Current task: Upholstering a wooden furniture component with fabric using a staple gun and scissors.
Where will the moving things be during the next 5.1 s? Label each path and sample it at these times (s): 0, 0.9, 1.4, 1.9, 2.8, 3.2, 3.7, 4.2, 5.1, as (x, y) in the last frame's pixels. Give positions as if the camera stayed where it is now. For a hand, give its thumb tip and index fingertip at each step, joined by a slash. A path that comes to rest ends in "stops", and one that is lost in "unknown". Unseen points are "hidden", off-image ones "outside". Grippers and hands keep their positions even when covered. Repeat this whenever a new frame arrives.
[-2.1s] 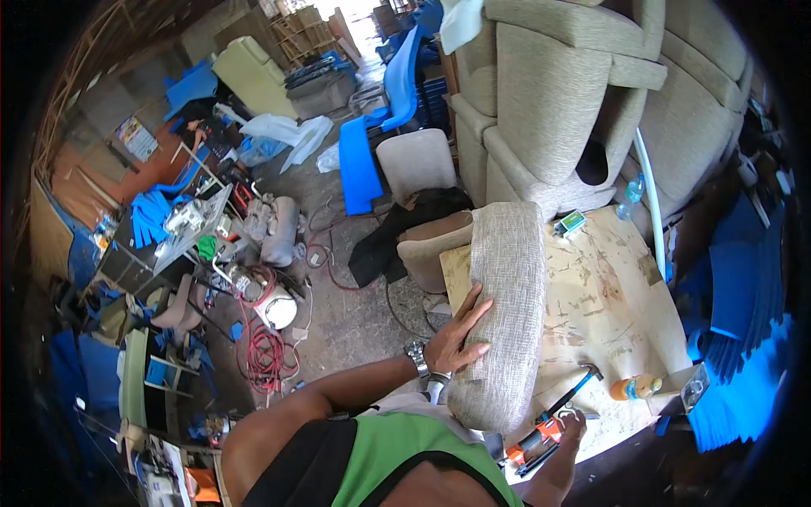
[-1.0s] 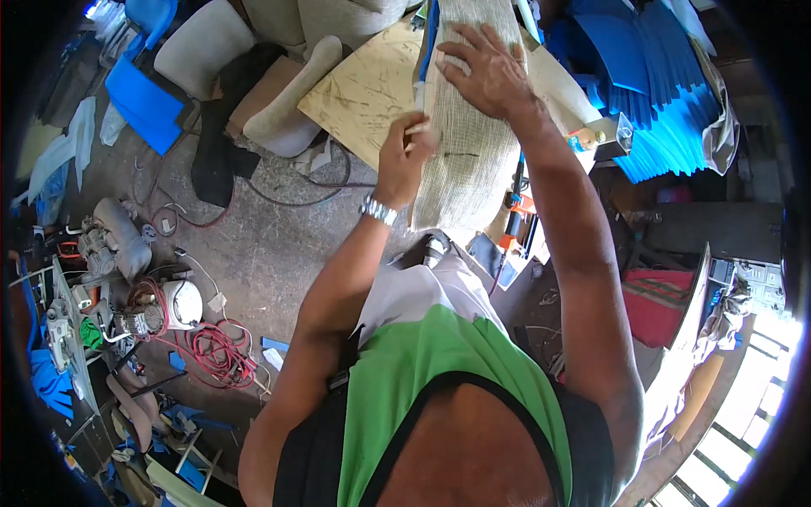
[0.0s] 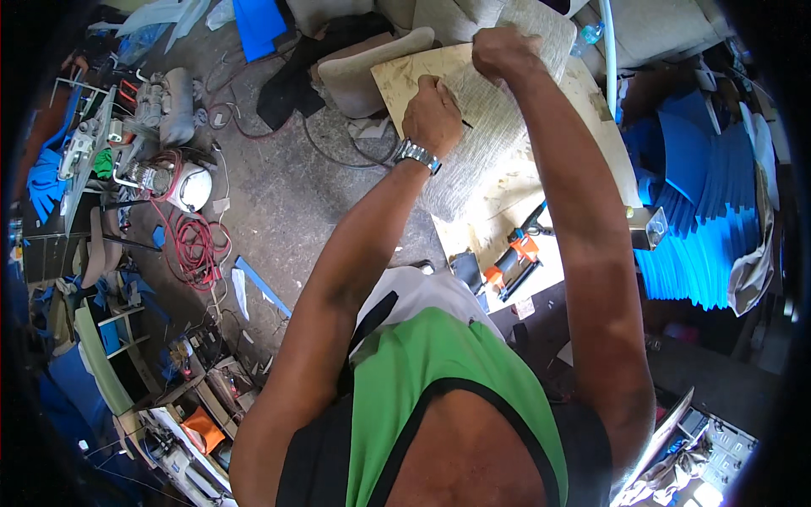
fabric-covered padded wooden panel: (492, 112) (507, 102) (511, 120) (494, 105) (511, 114) (498, 112) (481, 108) (492, 106) (501, 89)
orange pneumatic staple gun: (512, 264) (512, 264) (512, 264) (512, 264) (512, 264) (512, 264) (511, 264) (516, 267) (499, 153)
left hand: (442, 85)/(436, 85) (459, 83)/(462, 74) (477, 114)/(484, 100) (480, 108)/(481, 93) (475, 105)/(478, 98) (441, 96)/(443, 89) (429, 101)/(430, 81) (460, 105)/(462, 88) (480, 89)/(476, 95)
right hand: (481, 51)/(485, 50) (490, 56)/(492, 63) (560, 177)/(548, 158) (510, 91)/(558, 91) (421, 192)/(452, 160) (500, 250)/(499, 248) (495, 257)/(506, 266) (502, 268)/(504, 283) (470, 172)/(497, 169)

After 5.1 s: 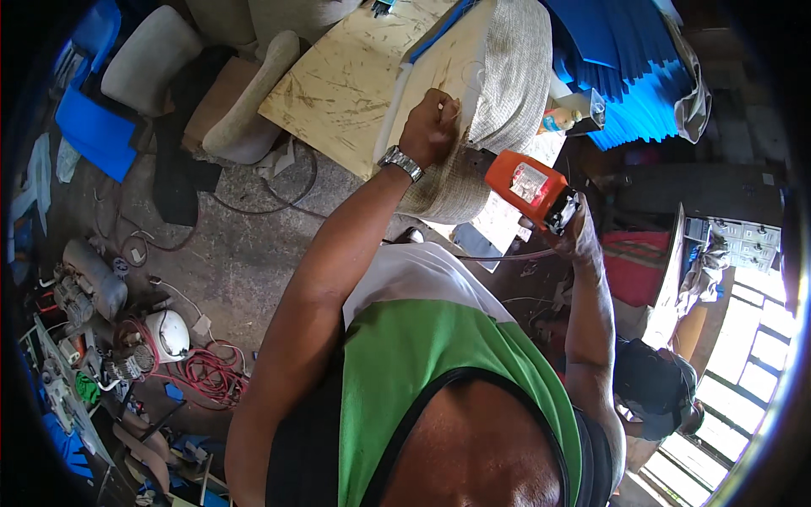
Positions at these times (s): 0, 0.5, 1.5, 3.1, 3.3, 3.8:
fabric-covered padded wooden panel: (475, 95) (478, 96) (464, 93) (497, 101) stops
orange pneumatic staple gun: (535, 193) (535, 180) (476, 142) hidden hidden hidden
left hand: (456, 105)/(447, 109) (463, 105)/(455, 106) (485, 132)/(478, 123) (489, 120)/(466, 101) (497, 123)/(477, 103) (482, 119)/(452, 118)
right hand: (520, 224)/(537, 206) (537, 205)/(555, 189) (516, 196)/(547, 184) (529, 47)/(539, 28) (482, 12)/outside (499, 20)/(493, 8)

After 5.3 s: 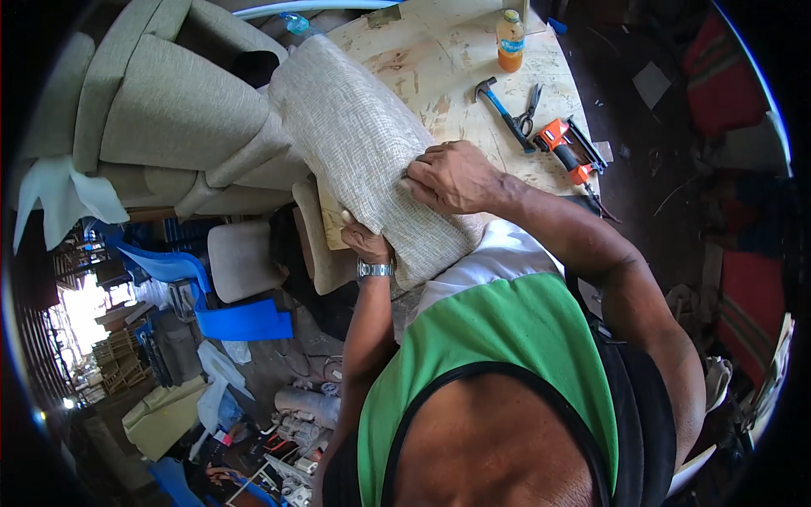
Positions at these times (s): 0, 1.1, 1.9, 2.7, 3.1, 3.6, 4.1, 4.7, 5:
fabric-covered padded wooden panel: (367, 155) (362, 160) (378, 210) (392, 150) (385, 131) (385, 127) (388, 140) (399, 152) (399, 133)
left hand: (347, 211)/(368, 208) (413, 260)/(406, 245) (328, 150)/(326, 147) (329, 126)/(343, 127) (311, 129)/(341, 124) (319, 127)/(350, 122) (331, 130)/(359, 119) (343, 115)/(357, 122) (361, 118)/(350, 119)
right hand: (408, 202)/(429, 177) (439, 164)/(428, 175) (392, 219)/(406, 142) (441, 216)/(424, 169) (417, 171)/(389, 167) (425, 138)/(393, 115) (392, 127)/(373, 92) (416, 88)/(397, 82) (390, 193)/(367, 161)

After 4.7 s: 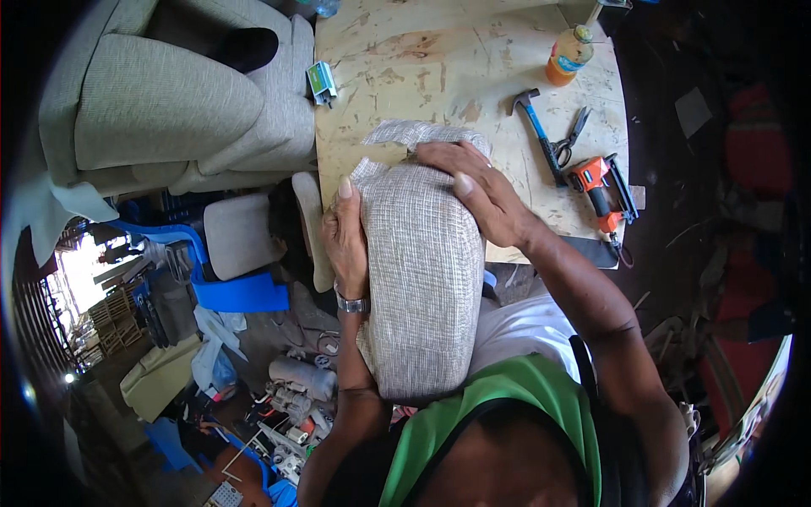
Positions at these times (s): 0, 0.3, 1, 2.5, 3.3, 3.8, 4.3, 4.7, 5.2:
fabric-covered padded wooden panel: (421, 266) (424, 254) (425, 265) (418, 285) (418, 317) (430, 314) (437, 305) (450, 304) (437, 304)
orange pneumatic staple gun: (599, 191) (599, 191) (599, 191) (651, 179) (270, 213) (308, 200) (297, 124) (527, 86) (412, 100)
left hand: (349, 191)/(368, 188) (374, 217)/(359, 200) (361, 217)/(354, 206) (359, 175)/(378, 184) (365, 218)/(405, 221) (384, 208)/(416, 209) (360, 184)/(375, 156) (408, 201)/(425, 230) (408, 217)/(432, 216)
right hand: (457, 189)/(429, 152) (408, 368)/(381, 304) (538, 177)/(489, 169) (643, 195)/(656, 171) (269, 270)/(208, 220) (301, 236)/(253, 190) (317, 193)/(196, 122) (617, 150)/(573, 37) (459, 147)/(344, 73)

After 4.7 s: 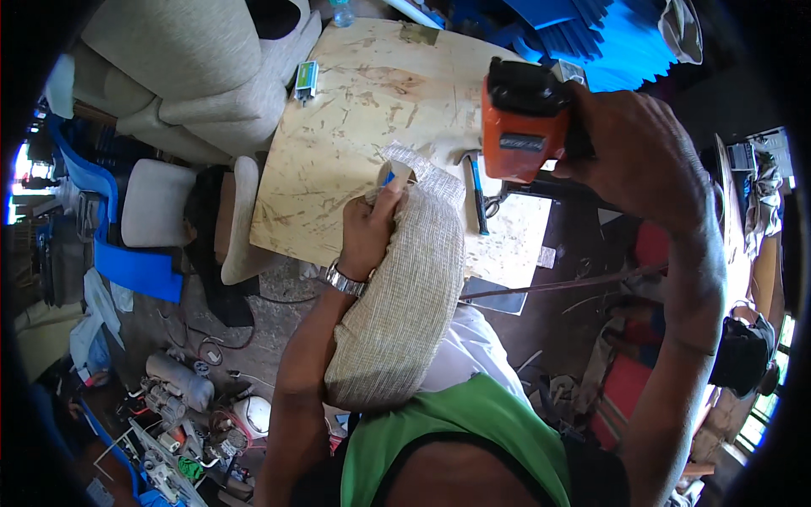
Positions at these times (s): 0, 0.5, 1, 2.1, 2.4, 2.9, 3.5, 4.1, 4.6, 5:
fabric-covered padded wooden panel: (403, 285) (394, 281) (382, 293) (383, 292) (365, 248) (333, 239) (347, 262) (345, 332) (364, 285) (356, 291)
orange pneumatic staple gun: (532, 123) (471, 104) (363, 154) (419, 122) (554, 205) (528, 243) (502, 232) (497, 257) stops
left hand: (395, 186)/(394, 217) (395, 196)/(408, 205) (386, 206)/(392, 225) (350, 211)/(365, 219) (305, 291)/(291, 254) (230, 237)/(228, 234) (283, 269)/(282, 257) (297, 252)/(329, 242) (314, 233)/(323, 216) (301, 225)/(327, 218)
right hand: (572, 165)/(570, 106) (505, 132)/(467, 69) (397, 147)/(365, 115) (456, 145)/(450, 108) (559, 231)/(560, 206) (527, 258)/(525, 236) (489, 248)/(504, 233) (353, 409)/(398, 349) (354, 370)/(412, 304) (339, 279)/(413, 202)

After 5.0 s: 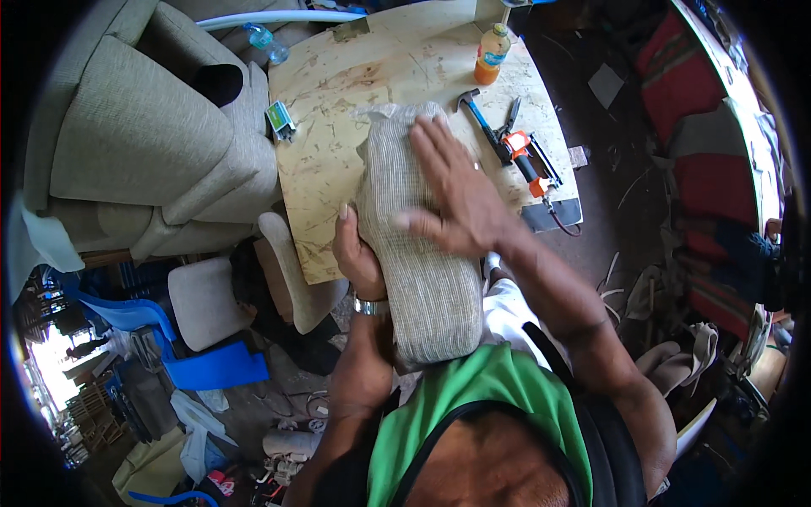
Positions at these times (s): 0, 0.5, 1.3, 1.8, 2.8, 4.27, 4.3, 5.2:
fabric-covered padded wooden panel: (421, 241) (417, 253) (419, 257) (382, 248) (446, 205) (447, 248) (445, 249) (401, 252)
orange pneumatic staple gun: (528, 162) (528, 162) (528, 162) (528, 162) (528, 142) (380, 125) (374, 128) (562, 108)
left hand: (339, 213)/(360, 197) (336, 163)/(369, 154) (347, 176)/(363, 167) (291, 188)/(295, 201) (395, 143)/(387, 164) (447, 137)/(455, 146) (446, 137)/(455, 146) (330, 171)/(348, 164)
right hand: (398, 227)/(426, 129) (383, 298)/(371, 222) (350, 208)/(370, 130) (493, 272)/(483, 254) (522, 153)/(529, 154) (381, 175)/(447, 108) (375, 180)/(446, 113) (561, 132)/(568, 120)

